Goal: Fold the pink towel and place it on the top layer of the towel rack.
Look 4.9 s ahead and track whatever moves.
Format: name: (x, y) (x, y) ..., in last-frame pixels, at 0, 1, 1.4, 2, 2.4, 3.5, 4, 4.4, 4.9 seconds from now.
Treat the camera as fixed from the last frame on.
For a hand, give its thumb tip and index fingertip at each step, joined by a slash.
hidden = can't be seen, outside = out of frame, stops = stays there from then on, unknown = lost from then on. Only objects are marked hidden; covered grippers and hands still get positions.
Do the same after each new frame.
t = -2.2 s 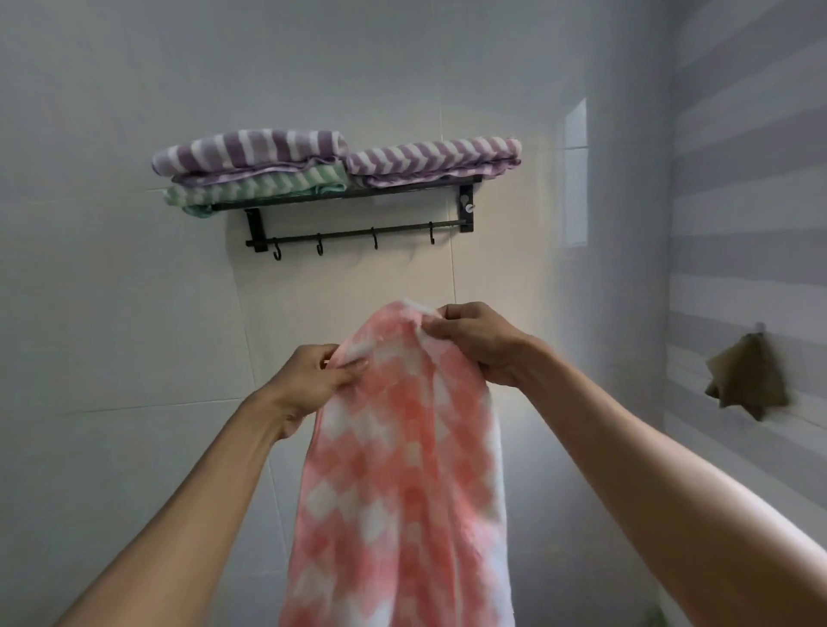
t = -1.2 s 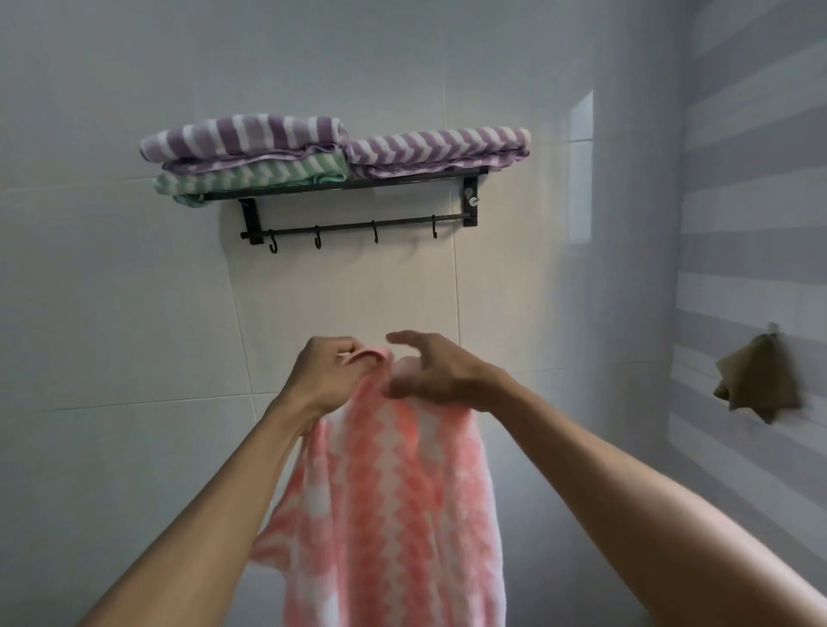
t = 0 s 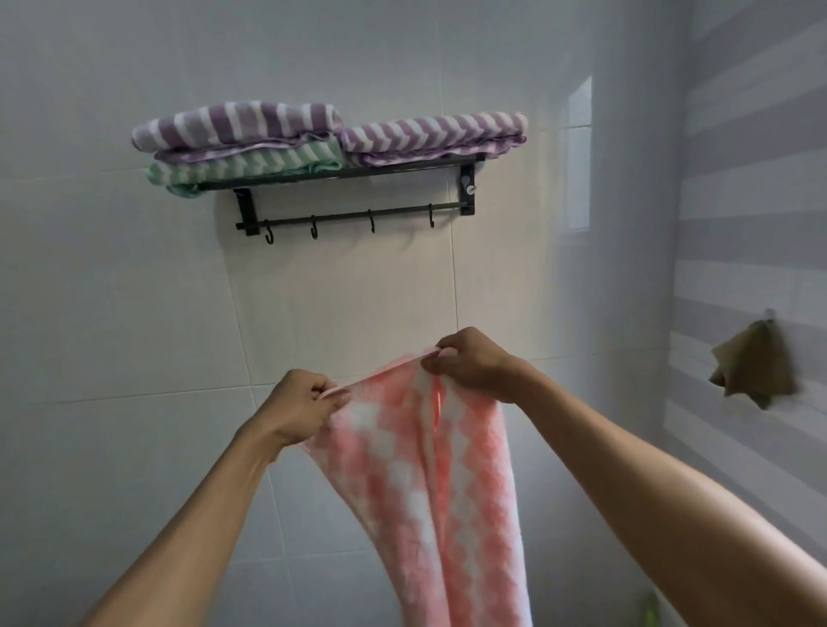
pink and white checkered towel: (439, 485) (412, 476) (413, 485) (379, 481) (371, 494) (395, 486) (404, 515) (401, 494) (374, 476)
left hand: (348, 395)/(337, 412) (359, 357)/(354, 366) (349, 344)/(363, 360) (288, 350)/(282, 337) (246, 377)/(239, 368) (244, 334)/(246, 331) (267, 440)/(277, 444) (255, 399)/(259, 409) (276, 376)/(283, 387)
right hand: (428, 364)/(436, 376) (383, 347)/(382, 356) (344, 351)/(365, 359) (389, 425)/(411, 442) (492, 386)/(492, 390) (477, 320)/(489, 319) (486, 351)/(493, 364) (486, 316)/(493, 333) (459, 344)/(456, 367)

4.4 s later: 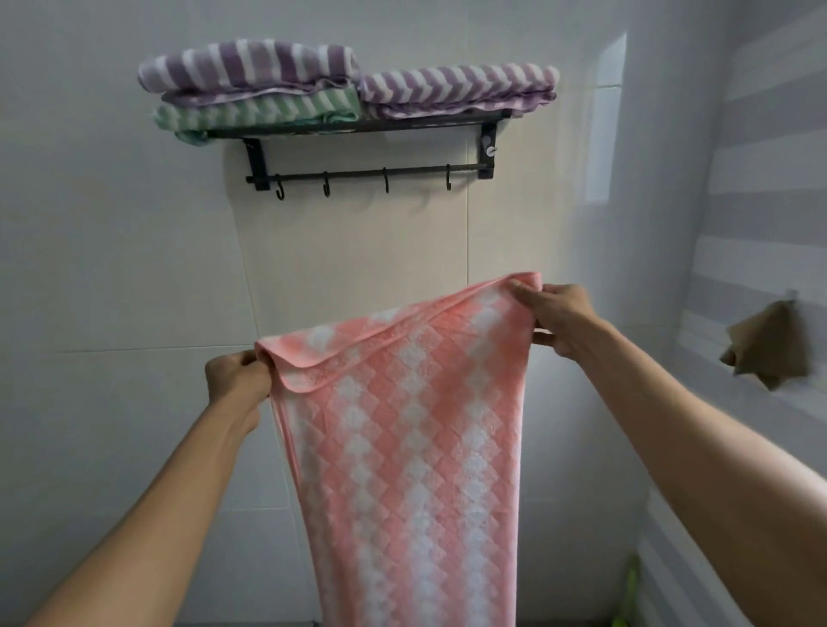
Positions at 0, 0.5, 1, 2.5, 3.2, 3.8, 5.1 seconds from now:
pink and white checkered towel: (411, 452) (386, 433) (407, 491) (409, 543) (432, 558) (401, 500) (397, 517)
left hand: (267, 355)/(272, 365) (290, 332)/(296, 343) (297, 395)/(291, 414) (270, 443)/(281, 443) (285, 441)/(282, 438) (271, 371)/(247, 365) (278, 406)/(258, 398)
right hand: (506, 281)/(511, 299) (478, 307)/(472, 332) (480, 413)/(470, 415) (497, 422)/(491, 433) (507, 386)/(505, 392) (510, 340)/(520, 334) (496, 364)/(496, 351)

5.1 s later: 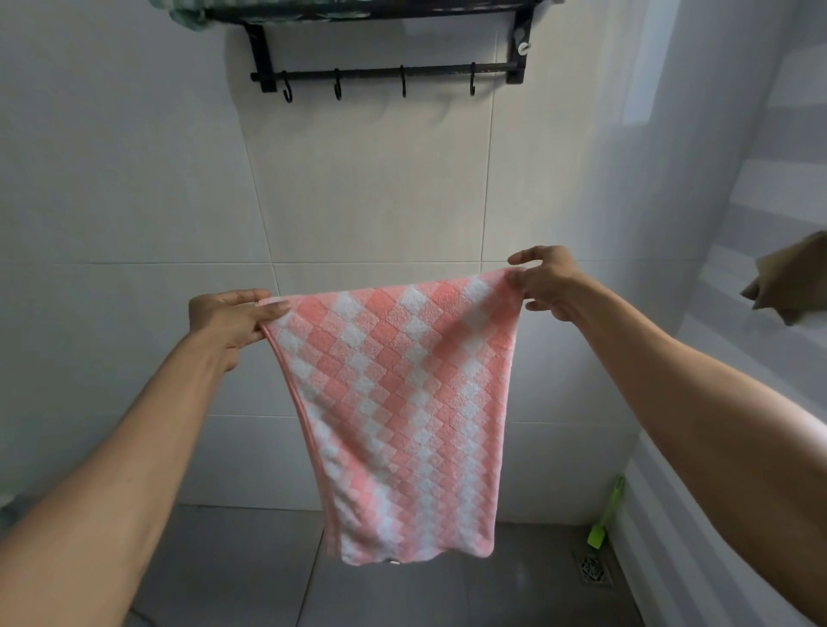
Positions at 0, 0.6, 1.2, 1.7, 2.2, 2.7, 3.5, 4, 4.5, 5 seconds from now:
pink and white checkered towel: (403, 414) (396, 400) (394, 434) (400, 462) (390, 378) (393, 418) (369, 326) (379, 422) (357, 225) (381, 277)
left hand: (291, 308)/(271, 299) (275, 295)/(257, 285) (307, 358)/(297, 377) (283, 351)/(255, 358) (280, 317)/(243, 298) (289, 336)/(263, 314) (284, 299)/(276, 291) (278, 350)/(286, 366) (227, 242)/(220, 199) (229, 247)/(257, 247)
right hand: (509, 279)/(509, 266) (500, 260)/(493, 254) (469, 363)/(470, 365) (474, 338)/(478, 351) (470, 282)/(486, 294) (479, 308)/(481, 307) (473, 287)/(476, 263) (466, 336)/(447, 353) (493, 213)/(489, 188) (508, 240)/(500, 236)

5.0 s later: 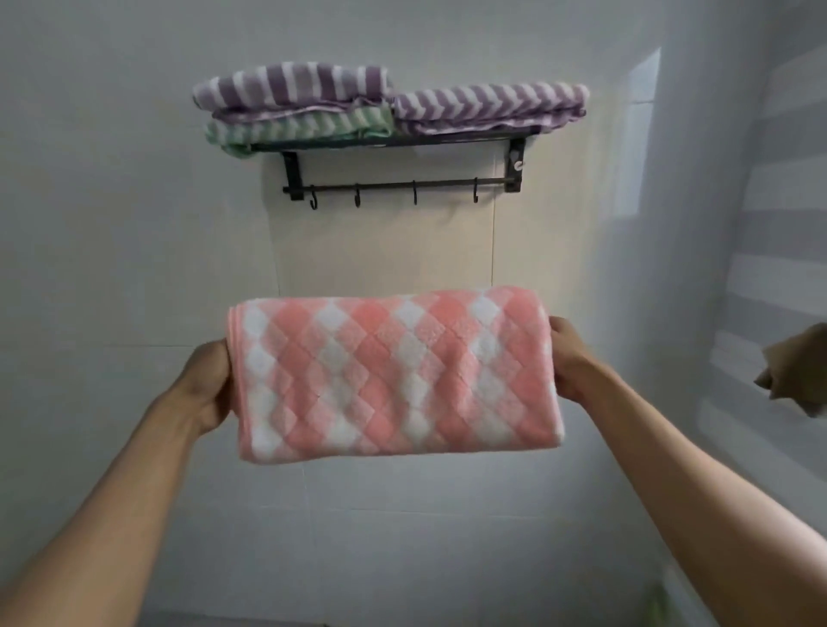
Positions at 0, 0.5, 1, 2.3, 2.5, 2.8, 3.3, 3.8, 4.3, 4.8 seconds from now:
pink and white checkered towel: (395, 375) (430, 494) (446, 476) (376, 442) (388, 434) (440, 374) (497, 212) (485, 102) (492, 30) (485, 52)
left hand: (255, 348)/(280, 347) (305, 440)/(327, 464) (343, 456)/(339, 471) (279, 398)/(279, 437) (272, 392)/(278, 407) (280, 317)/(290, 342) (291, 117)/(311, 195) (329, 29)/(310, 53) outside (402, 6)/(383, 24)
right hand: (516, 340)/(508, 336) (519, 439)/(517, 446) (551, 424)/(541, 425) (478, 391)/(488, 432) (493, 418)/(499, 424) (601, 344)/(610, 366) (714, 148)/(711, 170) (667, 29)/(655, 35) outside (575, 28)/(572, 30)

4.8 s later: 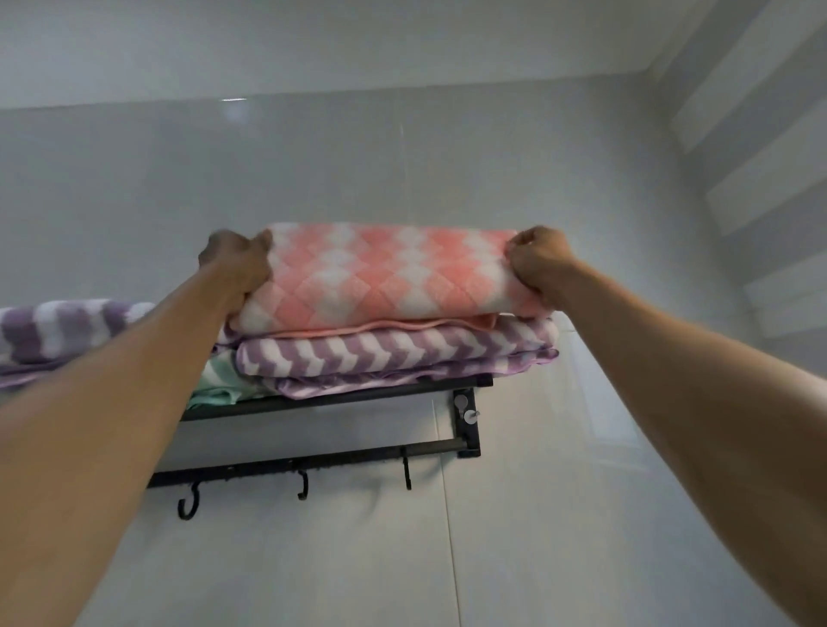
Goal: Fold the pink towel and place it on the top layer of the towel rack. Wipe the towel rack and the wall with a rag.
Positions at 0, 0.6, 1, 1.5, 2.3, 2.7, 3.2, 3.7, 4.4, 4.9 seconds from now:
pink and white checkered towel: (390, 278) (395, 300) (398, 299) (398, 302) (338, 304) stops
left hand: (268, 231)/(248, 253) (282, 315)/(263, 319) (304, 248)/(273, 263) (378, 247)/(348, 284) (292, 236)/(285, 282) (58, 492)/outside unknown
right hand: (511, 249)/(507, 251) (517, 278)/(513, 292) (515, 265)/(511, 277) (417, 251)/(434, 285) (395, 273)/(405, 271) (217, 569)/(254, 547) unknown

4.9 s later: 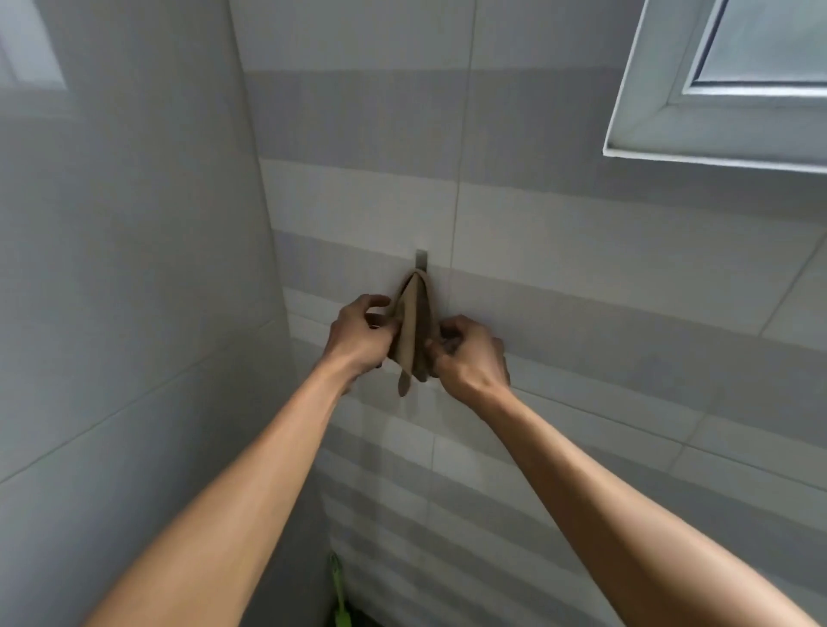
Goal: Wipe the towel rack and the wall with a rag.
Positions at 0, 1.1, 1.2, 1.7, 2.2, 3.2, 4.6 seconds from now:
brown rag: (412, 331) outside outside hidden hidden hidden hidden
left hand: (399, 311)/(390, 299) (262, 548)/(291, 567) outside unknown
right hand: (428, 339)/(433, 333) (307, 596)/outside outside unknown

